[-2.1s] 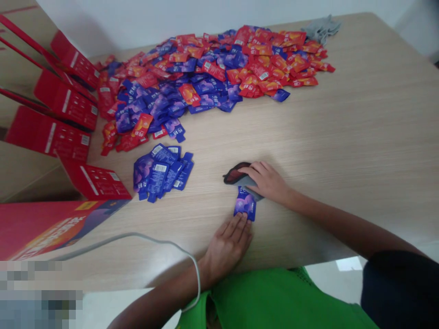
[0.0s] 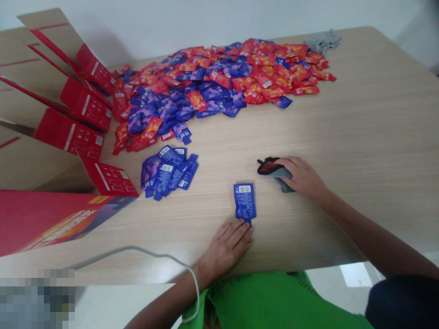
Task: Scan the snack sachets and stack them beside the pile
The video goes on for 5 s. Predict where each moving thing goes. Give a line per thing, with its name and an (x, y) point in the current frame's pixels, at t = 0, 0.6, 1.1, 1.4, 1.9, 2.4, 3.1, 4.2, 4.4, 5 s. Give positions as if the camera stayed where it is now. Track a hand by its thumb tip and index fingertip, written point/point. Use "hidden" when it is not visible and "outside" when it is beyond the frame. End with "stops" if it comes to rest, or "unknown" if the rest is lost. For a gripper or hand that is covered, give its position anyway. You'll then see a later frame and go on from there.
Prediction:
grey cloth pouch with dark rim: (277, 173) (238, 193) (238, 219) (236, 181) (238, 211) (238, 182) (240, 187) (239, 171) (242, 170) (242, 164)
left hand: (249, 245)/(253, 232) (255, 254)/(254, 234) (254, 252)/(253, 235) stops
right hand: (279, 175)/(274, 163) (244, 196)/(232, 188) (243, 215)/(232, 213) (242, 182)/(231, 174) (241, 214)/(231, 207) (242, 188)/(234, 173) (244, 193)/(236, 177) (244, 176)/(234, 166) (246, 176)/(238, 161) (247, 170)/(238, 157)

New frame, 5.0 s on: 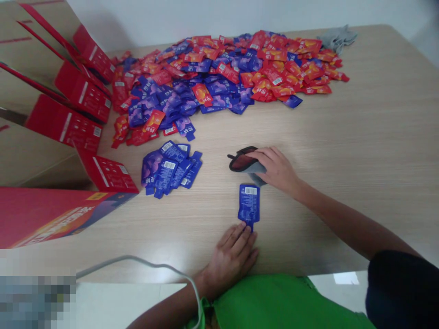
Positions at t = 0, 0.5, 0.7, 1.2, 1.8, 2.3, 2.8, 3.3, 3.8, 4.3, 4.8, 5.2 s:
grey cloth pouch with dark rim: (248, 164) (243, 199) (245, 171) (243, 208) (278, 156) (284, 166) (283, 166) (280, 167) (278, 167) (291, 159) (294, 159) (264, 195)
blue-purple snack sachet: (249, 204) (248, 211) (248, 203) (248, 199) (250, 201) (178, 164) (184, 152) stops
blue-purple snack sachet: (185, 128) (185, 128) (185, 128) (185, 128) (185, 128) (185, 128) (185, 128) (184, 125) (183, 126) (236, 146) (257, 191) (255, 207)
left hand: (257, 253)/(258, 236) (256, 251)/(257, 235) (256, 252)/(257, 236) (256, 252)/(258, 236) (258, 232)/(258, 215) (184, 177)/(182, 175) (193, 169)/(192, 157) (202, 131)/(193, 122) (205, 130)/(191, 124) (254, 165)/(247, 154) (268, 235)/(266, 211) (265, 239)/(263, 223)
right hand: (253, 170)/(246, 157) (248, 205)/(237, 193) (252, 176)/(241, 163) (247, 214)/(236, 204) (277, 156)/(280, 140) (282, 165)/(285, 152) (281, 164)/(284, 153) (278, 164)/(279, 152) (276, 164)/(277, 154) (288, 154)/(291, 146) (291, 154)/(296, 148) (268, 199)/(261, 185)

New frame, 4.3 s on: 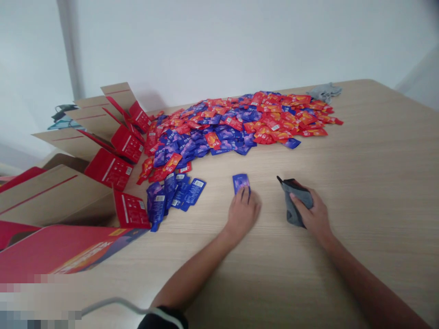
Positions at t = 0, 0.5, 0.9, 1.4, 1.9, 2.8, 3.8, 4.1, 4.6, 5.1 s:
grey cloth pouch with dark rim: (296, 200) (300, 200) (271, 239) (269, 212) (259, 208) (253, 250) (256, 223) (259, 219) (260, 206) (319, 207)
blue-purple snack sachet: (241, 186) (264, 234) (263, 253) (264, 239) (264, 238) (263, 236) (263, 242) (263, 242) (263, 237) (265, 242)
left hand: (260, 205)/(254, 192) (281, 292)/(277, 259) (277, 298)/(274, 274) (278, 300)/(276, 273) (276, 300)/(275, 272) (275, 299)/(276, 283) (277, 299)/(275, 272) (277, 299)/(275, 275) (278, 300)/(275, 272) (272, 229)/(262, 209)
right hand: (292, 195)/(296, 186) (295, 195)/(300, 188) (276, 245)/(267, 228) (271, 219)/(264, 201) (264, 214)/(255, 200) (262, 253)/(248, 238) (261, 226)/(250, 214) (264, 226)/(253, 208) (265, 212)/(255, 199) (313, 203)/(319, 190)

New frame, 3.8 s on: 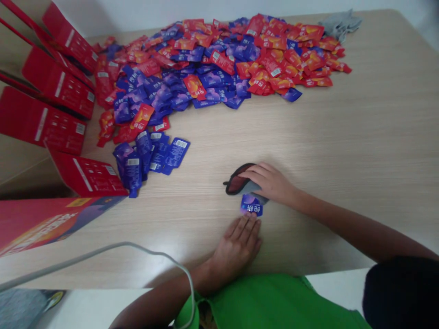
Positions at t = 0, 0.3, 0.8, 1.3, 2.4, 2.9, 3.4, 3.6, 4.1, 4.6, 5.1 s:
grey cloth pouch with dark rim: (246, 183) (251, 178) (250, 166) (311, 164) (312, 168) (311, 169) (309, 169) (293, 176) (237, 203) (230, 234) (239, 207)
blue-purple snack sachet: (252, 199) (252, 199) (252, 195) (255, 199) (255, 217) (250, 220) (242, 217) (241, 217) (238, 222) (240, 208) (236, 224)
left hand: (261, 242)/(261, 223) (261, 242)/(261, 225) (262, 242)/(261, 223) (262, 187)/(253, 169) (271, 246)/(272, 242) (255, 256)/(258, 240) (246, 252)/(246, 237) (238, 251)/(244, 241) (237, 257)/(244, 248) (237, 257)/(241, 254) (238, 258)/(245, 249)
right hand: (250, 185)/(239, 175) (256, 185)/(246, 168) (255, 172)/(245, 159) (307, 160)/(315, 147) (310, 166)/(317, 153) (309, 166)/(316, 153) (306, 167)/(314, 154) (289, 176)/(294, 160) (240, 209)/(231, 196) (234, 236)/(223, 229) (242, 217)/(233, 198)

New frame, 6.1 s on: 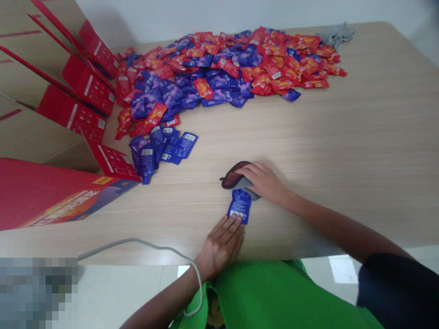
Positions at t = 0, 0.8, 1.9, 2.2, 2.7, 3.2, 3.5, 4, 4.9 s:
grey cloth pouch with dark rim: (241, 179) (248, 170) (244, 168) (232, 211) (241, 165) (238, 181) (278, 155) (298, 168) (299, 168)
blue-purple snack sachet: (240, 205) (241, 203) (241, 203) (242, 192) (241, 202) (240, 204) (242, 200) (241, 206) (254, 191)
left hand: (241, 238)/(248, 229) (241, 238)/(248, 228) (241, 237)/(248, 228) (239, 237)/(245, 233) (240, 238)/(247, 227) (241, 236)/(248, 228) (246, 212)/(246, 203) (243, 185)/(240, 174) (246, 213)/(255, 213)
right hand: (246, 184)/(237, 172) (252, 176)/(245, 159) (249, 175)/(240, 161) (240, 213)/(227, 203) (246, 173)/(237, 156) (243, 187)/(233, 175) (276, 156)/(279, 139) (295, 165)/(300, 153) (295, 165)/(301, 153)

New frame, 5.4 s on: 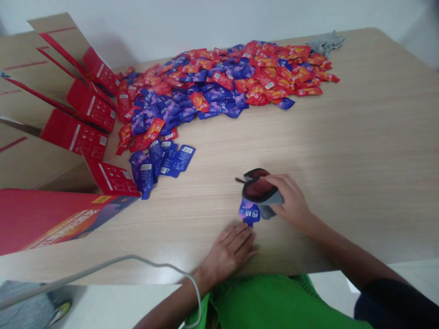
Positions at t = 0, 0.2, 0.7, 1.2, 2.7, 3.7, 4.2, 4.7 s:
grey cloth pouch with dark rim: (262, 192) (243, 214) (243, 202) (275, 161) (283, 169) (290, 163) (278, 177) (252, 224)
blue-purple snack sachet: (250, 207) (251, 199) (249, 213) (250, 205) (171, 163) stops
blue-purple snack sachet: hidden hidden hidden hidden hidden (254, 198) (259, 214) (260, 207)
left hand: (255, 253)/(256, 238) (254, 256)/(256, 241) (255, 254)/(255, 241) (255, 239)/(258, 224) (228, 134)/(224, 121) (258, 224)/(259, 209) (259, 257)/(264, 240) (259, 254)/(264, 243)
right hand: (265, 198)/(259, 181) (245, 218)/(235, 210) (249, 208)/(238, 192) (273, 162)/(274, 147) (280, 167)/(282, 156) (288, 159)/(291, 150) (274, 188)/(272, 171) (259, 221)/(247, 214)

